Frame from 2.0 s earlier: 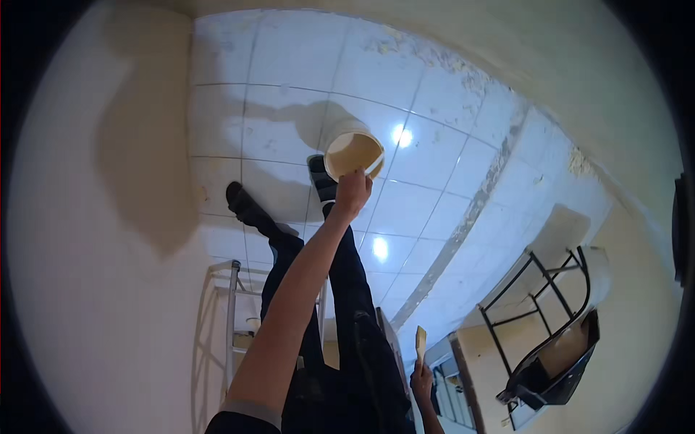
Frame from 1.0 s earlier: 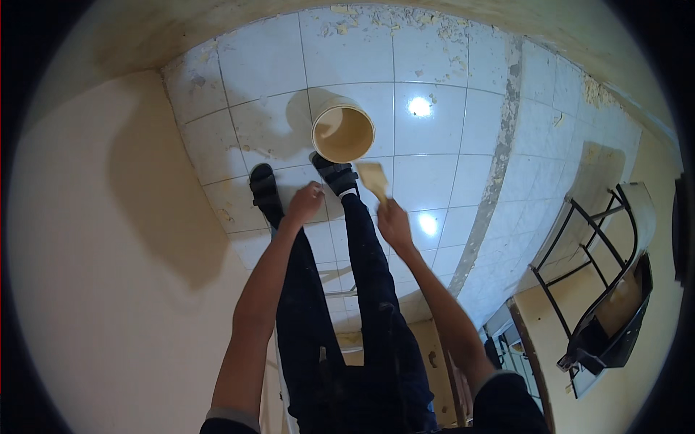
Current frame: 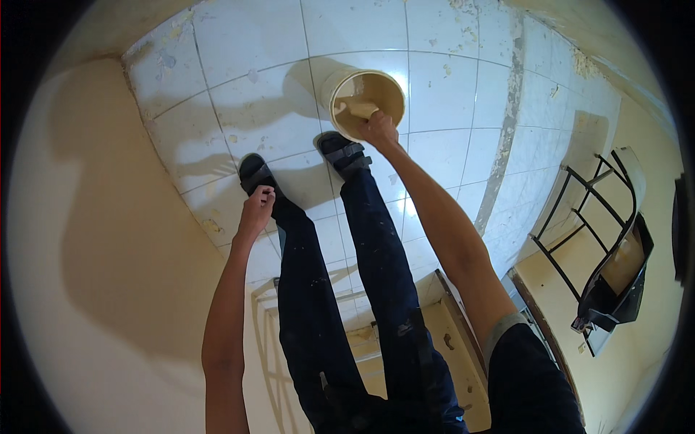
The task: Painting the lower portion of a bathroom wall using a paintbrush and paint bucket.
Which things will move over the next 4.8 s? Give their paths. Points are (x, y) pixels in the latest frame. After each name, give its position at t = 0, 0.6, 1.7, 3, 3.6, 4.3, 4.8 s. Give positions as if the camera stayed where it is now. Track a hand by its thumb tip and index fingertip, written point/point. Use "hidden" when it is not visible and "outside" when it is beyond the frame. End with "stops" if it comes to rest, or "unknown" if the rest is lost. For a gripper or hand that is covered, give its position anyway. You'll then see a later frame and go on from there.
wide paintbrush: (364, 111) (359, 109) (369, 139) (390, 138) (143, 15) hidden hidden
left hand: (273, 195)/(271, 192) (275, 176)/(274, 173) (245, 169)/(245, 164) (342, 124)/(326, 130) (242, 114)/(239, 96) (234, 40)/(227, 42) (249, 44)/(247, 32)
right hand: (359, 123)/(371, 121) (355, 119)/(368, 119) (380, 169)/(365, 171) (395, 166)/(378, 172) (148, 67)/(152, 62) unknown

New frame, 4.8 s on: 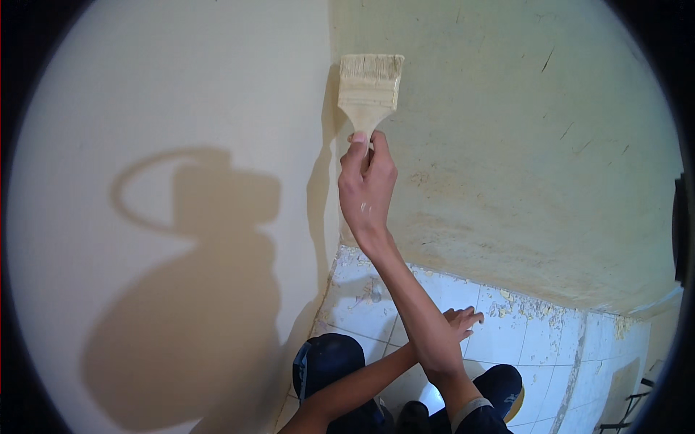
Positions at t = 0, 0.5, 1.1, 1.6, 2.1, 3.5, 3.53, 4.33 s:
wide paintbrush: (368, 98) (364, 104) (359, 171) (354, 157) (371, 183) (361, 164) (368, 151) (350, 185)
left hand: (472, 331)/(474, 322) (463, 338)/(465, 328) (457, 345)/(459, 335) (447, 359)/(450, 348) (453, 366)/(460, 355) (451, 367)/(456, 358) (451, 369)/(457, 360) (435, 374)/(439, 366)
right hand: (358, 137)/(354, 150) (360, 139)/(355, 157) (354, 194)/(351, 208) (348, 173)/(341, 200) (369, 206)/(365, 218) (356, 194)/(348, 214) (358, 188)/(349, 208) (348, 211)/(343, 227)

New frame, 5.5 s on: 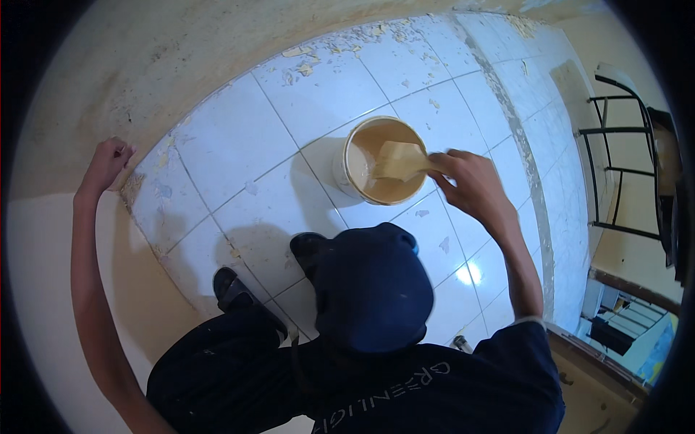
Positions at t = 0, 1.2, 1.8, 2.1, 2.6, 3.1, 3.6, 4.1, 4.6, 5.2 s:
wide paintbrush: (404, 162) (387, 163) (383, 164) (387, 164) (409, 176) (424, 190) (390, 186) (425, 150) hidden hidden
left hand: (129, 159)/(124, 164) (166, 145)/(165, 143) (145, 168)/(145, 166) (153, 158)/(153, 156) (156, 159)/(156, 156) (164, 85)/(169, 77) unknown
right hand: (436, 171)/(431, 161) (411, 172)/(400, 162) (405, 170)/(399, 166) (410, 172)/(402, 164) (430, 201)/(426, 207) (431, 218)/(417, 230) (397, 213)/(382, 219) (419, 175)/(406, 173) unknown

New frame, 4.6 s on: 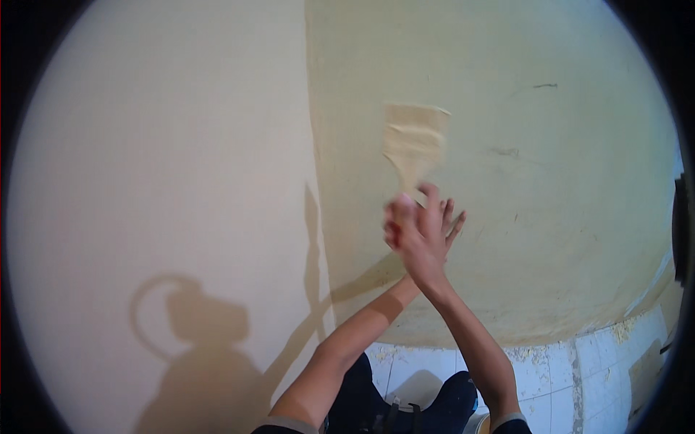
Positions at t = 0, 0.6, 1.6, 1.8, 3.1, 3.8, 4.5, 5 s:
wide paintbrush: (414, 150) (330, 92) (330, 85) (341, 180) (337, 156) (347, 127) (360, 110) (335, 204)
left hand: (449, 247)/(464, 211) (451, 246)/(465, 215) (449, 250)/(463, 215) (442, 258)/(461, 218) (434, 259)/(459, 219) (439, 248)/(461, 218) (437, 248)/(459, 215) unknown
right hand: (404, 199)/(412, 191) (329, 121)/(327, 122) (329, 114)/(326, 123) (337, 199)/(333, 206) (335, 189)/(331, 201) (348, 172)/(345, 184) (353, 142)/(347, 158) (338, 226)/(336, 240)

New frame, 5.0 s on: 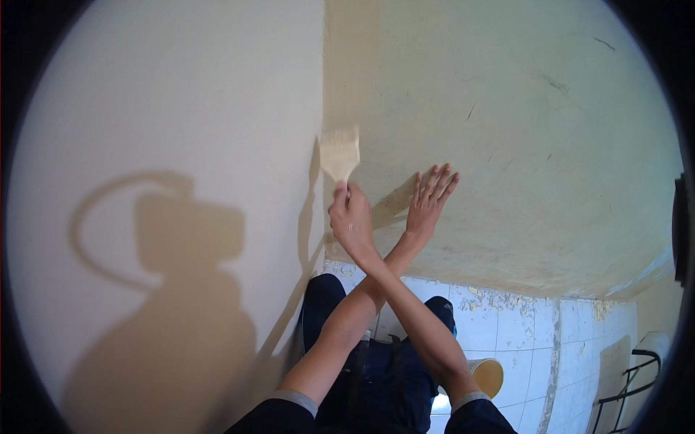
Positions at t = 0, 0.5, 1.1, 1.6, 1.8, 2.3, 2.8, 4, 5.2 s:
wide paintbrush: (340, 157) (343, 186) (357, 173) (336, 157) (349, 214) (330, 231) (335, 261) hidden (484, 384)
right hand: (343, 180)/(341, 193) (342, 198)/(339, 211) (354, 198)/(354, 204) (348, 195)/(344, 207) (351, 233)/(351, 237) (331, 248)/(328, 257) (336, 270)/(333, 277) (428, 287)/(427, 290) (483, 397)/(483, 400)

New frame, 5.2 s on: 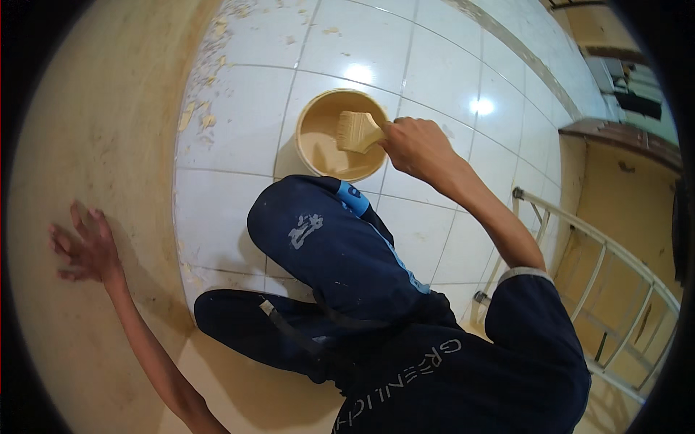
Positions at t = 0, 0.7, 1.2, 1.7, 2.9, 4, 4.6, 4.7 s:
wide paintbrush: (362, 133) (351, 135) (350, 136) (353, 129) (377, 125) hidden hidden hidden
left hand: (93, 212)/(73, 206) (88, 216)/(71, 211) (97, 225)/(80, 214) unknown
right hand: (391, 144)/(397, 140) (369, 136)/(372, 138) (366, 132)/(370, 133) (361, 125)/(364, 122) (415, 142)/(408, 155) unknown

